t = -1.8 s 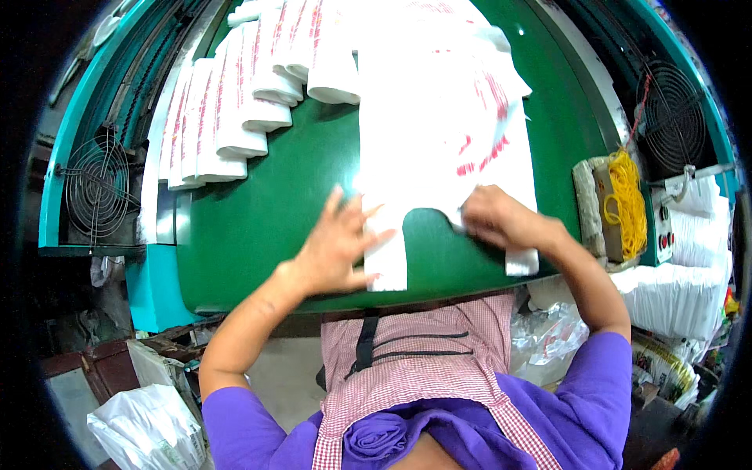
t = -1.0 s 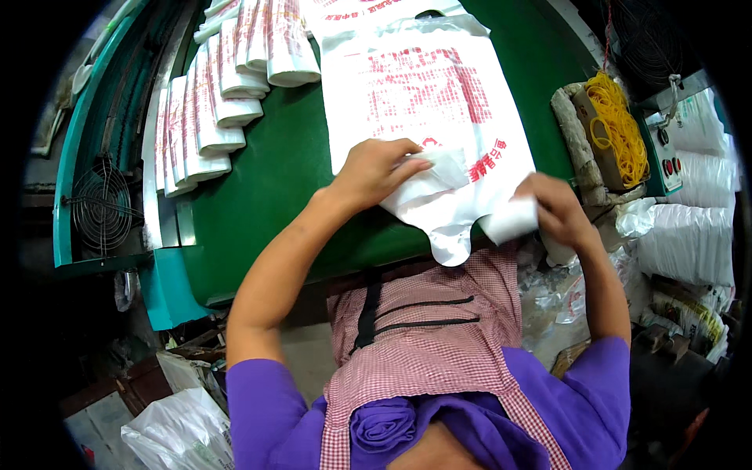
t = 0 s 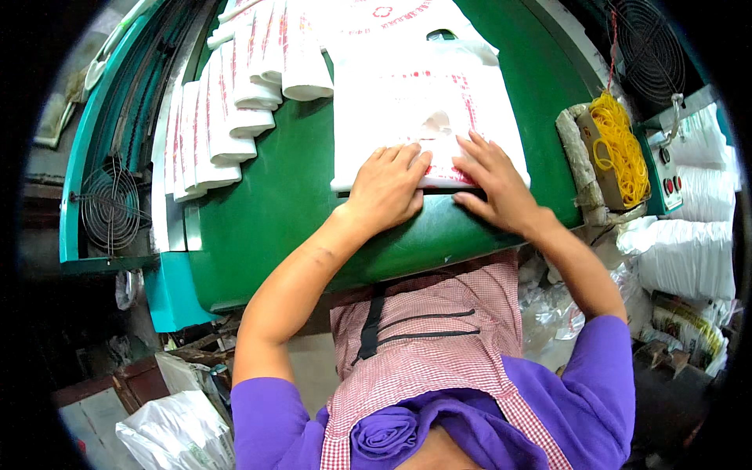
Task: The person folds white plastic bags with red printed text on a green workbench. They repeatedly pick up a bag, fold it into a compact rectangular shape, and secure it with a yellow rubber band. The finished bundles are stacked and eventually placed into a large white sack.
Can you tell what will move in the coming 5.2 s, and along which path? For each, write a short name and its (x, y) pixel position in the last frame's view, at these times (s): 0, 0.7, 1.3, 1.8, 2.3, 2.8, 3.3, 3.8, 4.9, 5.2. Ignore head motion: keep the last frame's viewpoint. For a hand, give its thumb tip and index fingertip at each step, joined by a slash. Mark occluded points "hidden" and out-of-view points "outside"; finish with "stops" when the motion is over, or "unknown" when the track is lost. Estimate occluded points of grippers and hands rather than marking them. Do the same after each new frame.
stack of white bags with red print: (423, 117) (412, 194) (427, 205) (428, 222) (380, 177) (377, 230) (353, 76) (295, 56) (306, 59) (306, 59)
stack of white bags with red print: (382, 16) (382, 16) (382, 16) (382, 16) (382, 16) (382, 16) (382, 16) (373, 16) (432, 95) (435, 120)
yellow rubber band: hidden hidden hidden (602, 154) (515, 181) (384, 225) (360, 76) hidden (312, 41) (312, 41)
left hand: (418, 188)/(428, 159) (373, 225)/(389, 207) (385, 262)/(413, 232) (425, 220)/(418, 184) (352, 190)/(349, 157) (370, 229)/(368, 179) (299, 114)/(286, 84) (307, 82)/(306, 65) (358, 201)/(367, 187) (385, 174)/(388, 164)
right hand: (460, 198)/(457, 158) (492, 213)/(461, 204) (477, 264)/(480, 234) (614, 155)/(623, 153) (426, 119)/(426, 110) (491, 163)/(479, 180) (356, 92)/(355, 64) (395, 57)/(388, 39) (531, 220)/(517, 181) (530, 215)/(521, 203)

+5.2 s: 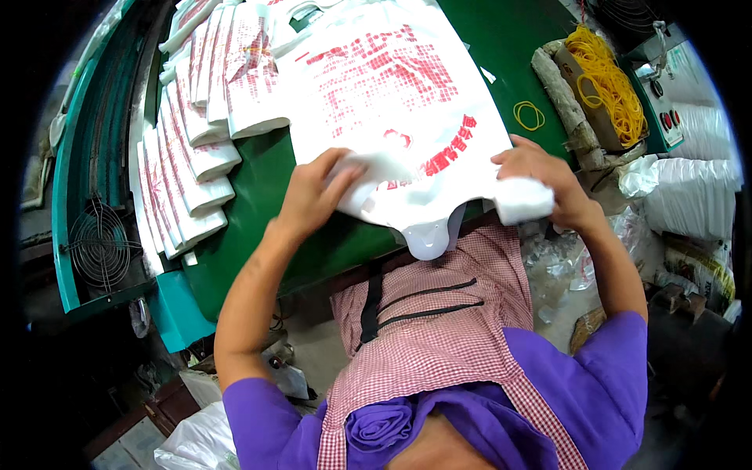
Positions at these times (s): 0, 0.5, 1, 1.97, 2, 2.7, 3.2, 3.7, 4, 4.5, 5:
stack of white bags with red print: (388, 106) (385, 107) (377, 111) (374, 96) (375, 99) (377, 117) (372, 188) (387, 188) (391, 177) (386, 186) (391, 206)
translucent plastic scrap: (375, 56) (375, 56) (478, 180) (485, 200) (495, 217) hidden hidden hidden hidden hidden hidden
left hand: (353, 172)/(356, 161) (397, 240)/(428, 196) (390, 211)/(407, 188) (379, 148)/(380, 150) (379, 143)/(379, 147) (372, 193)/(385, 155) (341, 243)/(352, 221) (347, 207)/(363, 192) (364, 242)/(383, 227) (357, 218)/(369, 206) (377, 250)/(390, 228)
right hand: (519, 187)/(506, 177) (429, 152)/(425, 137) (476, 145)/(446, 120) (543, 207)/(542, 198) (559, 224)/(556, 215) (440, 220)/(425, 185) (464, 207)/(433, 170) (486, 176)/(442, 182) (487, 123)/(459, 99) (484, 172)/(455, 171) (460, 245)/(439, 201)

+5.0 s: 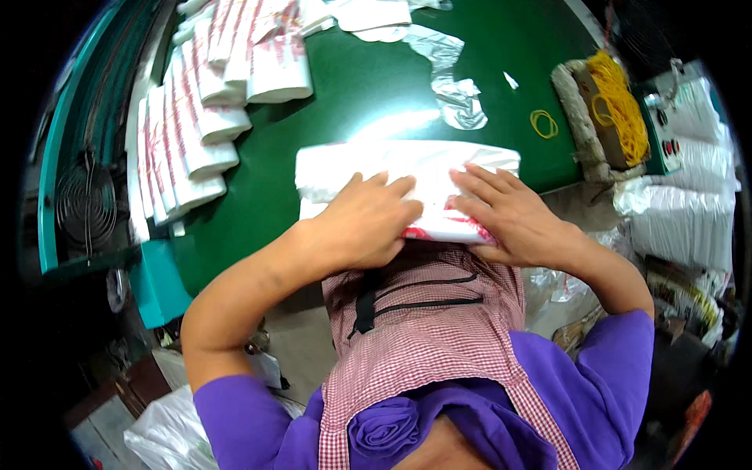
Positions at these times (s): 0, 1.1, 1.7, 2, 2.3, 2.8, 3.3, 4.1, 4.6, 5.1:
stack of white bags with red print: (409, 190) (369, 112) (266, 138) (166, 130) stops
stack of white bags with red print: hidden hidden outside outside outside outside outside outside outside (375, 27)
translucent plastic scrap: (449, 78) (449, 78) (449, 78) (449, 78) (399, 50) (647, 174) hidden hidden hidden hidden
bunch of white plastic offcuts: (374, 16) (374, 16) (374, 16) (374, 16) (349, 24) (682, 127) (630, 195) hidden hidden hidden
yellow rubber band: hidden hidden (258, 148) (197, 132) (156, 124) stops
left hand: (389, 233)/(404, 213) (334, 137)/(340, 102) (227, 127)/(218, 119) (157, 141)/(152, 127) (264, 128)/(268, 107) (290, 86)/(291, 65) (257, 82)/(255, 65) (278, 71)/(273, 56) (288, 68)/(283, 52) (286, 76)/(281, 56)
right hand: (472, 235)/(458, 191) (402, 99)/(396, 86) (396, 178)/(357, 116) (405, 45)/outside (387, 12)/(374, 8) (690, 144)/(693, 128) (605, 181)/(606, 181) (500, 166)/(507, 124) outside (412, 51)/(428, 61)

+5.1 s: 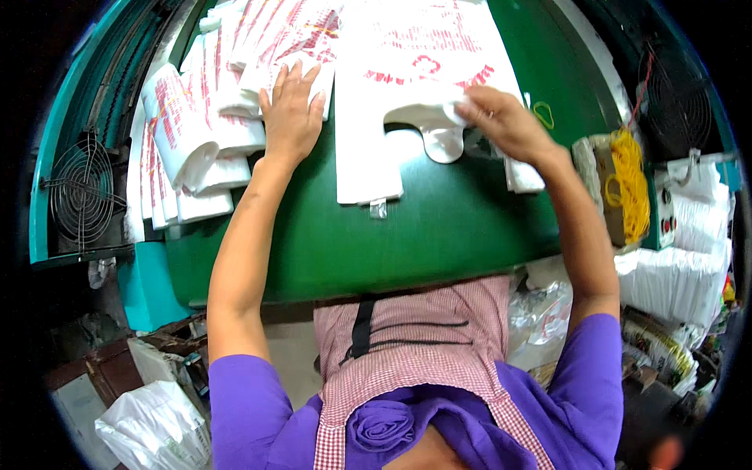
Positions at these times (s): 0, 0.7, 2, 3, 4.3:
stack of white bags with red print: (425, 70) (459, 132) (460, 182) (458, 161) (449, 233)
left hand: (320, 97)/(318, 73) (406, 147)/(366, 112) (423, 236)/(451, 212) (413, 214)/(432, 196) (403, 191)/(395, 181)
right hand: (458, 108)/(469, 119) (537, 200)/(522, 176) (467, 227)/(477, 212) (545, 242)/(509, 225) (520, 239)/(525, 227)

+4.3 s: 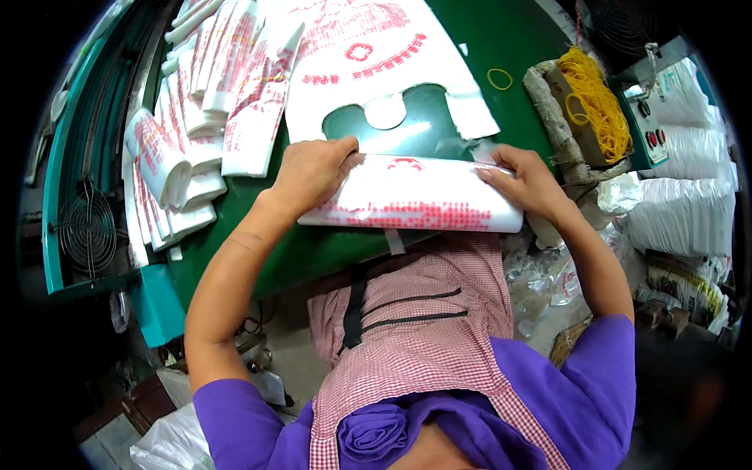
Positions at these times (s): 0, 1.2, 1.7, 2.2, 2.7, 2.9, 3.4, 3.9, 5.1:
stack of white bags with red print: (411, 194) (415, 157) (186, 140) (187, 121) stops
stack of white bags with red print: (367, 49) (367, 49) (367, 49) (395, 96) (388, 95) (391, 94) (389, 79) (384, 68) (383, 154)
left hand: (355, 164)/(345, 157) (338, 213)/(369, 161) (149, 134)/(140, 115) (288, 174)/(292, 143) (304, 208)/(315, 201) (305, 209)/(313, 201) (346, 157)/(353, 126) (358, 144)/(366, 133) (337, 208)/(348, 184)
right hand: (484, 181)/(489, 170) (497, 98)/(470, 52) (384, 137)/(366, 104) (403, 188)/(395, 176) (475, 202)/(470, 158) (485, 198)/(472, 186) (381, 146)/(385, 129) (416, 93)/(414, 88) (452, 172)/(436, 135)

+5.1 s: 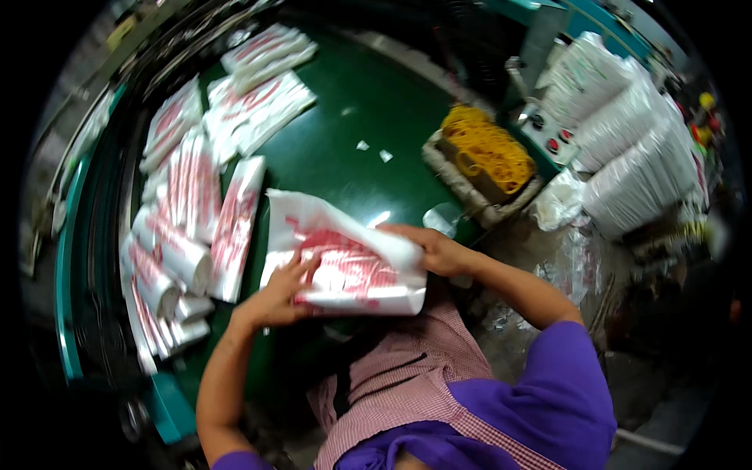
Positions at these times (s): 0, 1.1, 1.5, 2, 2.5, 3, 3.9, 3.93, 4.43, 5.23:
stack of white bags with red print: (343, 258) (355, 269) (359, 300) (318, 275) (308, 246) (284, 236) (240, 204) stops
stack of white bags with red print: (256, 108) (256, 108) (256, 108) (256, 108) (256, 108) (256, 108) (265, 98) (269, 100) (316, 166) (337, 210)
small wad of white plastic offcuts: hidden hidden hidden hidden hidden (238, 140) (264, 120) (269, 120) (336, 221) (562, 192)
yellow rubber band: hidden hidden (509, 138) (504, 123) (338, 202) (285, 223) (243, 209) (243, 209) hidden hidden
left hand: (313, 313)/(318, 291) (331, 270)/(321, 245) (350, 305)/(333, 287) (304, 281)/(307, 254) (294, 261)/(303, 226) (262, 241)/(259, 221) (272, 242)/(270, 226) (271, 242)/(269, 225) (293, 228)/(291, 218) (282, 296)/(281, 278)
right hand: (403, 260)/(380, 232) (387, 234)/(391, 223) (507, 133)/(516, 133) (508, 112)/(511, 110) (360, 178)/(348, 188) (331, 229)/(327, 202) (284, 113)/(278, 111) (293, 112)/(287, 111) (371, 236)/(353, 217) (571, 191)/(580, 184)

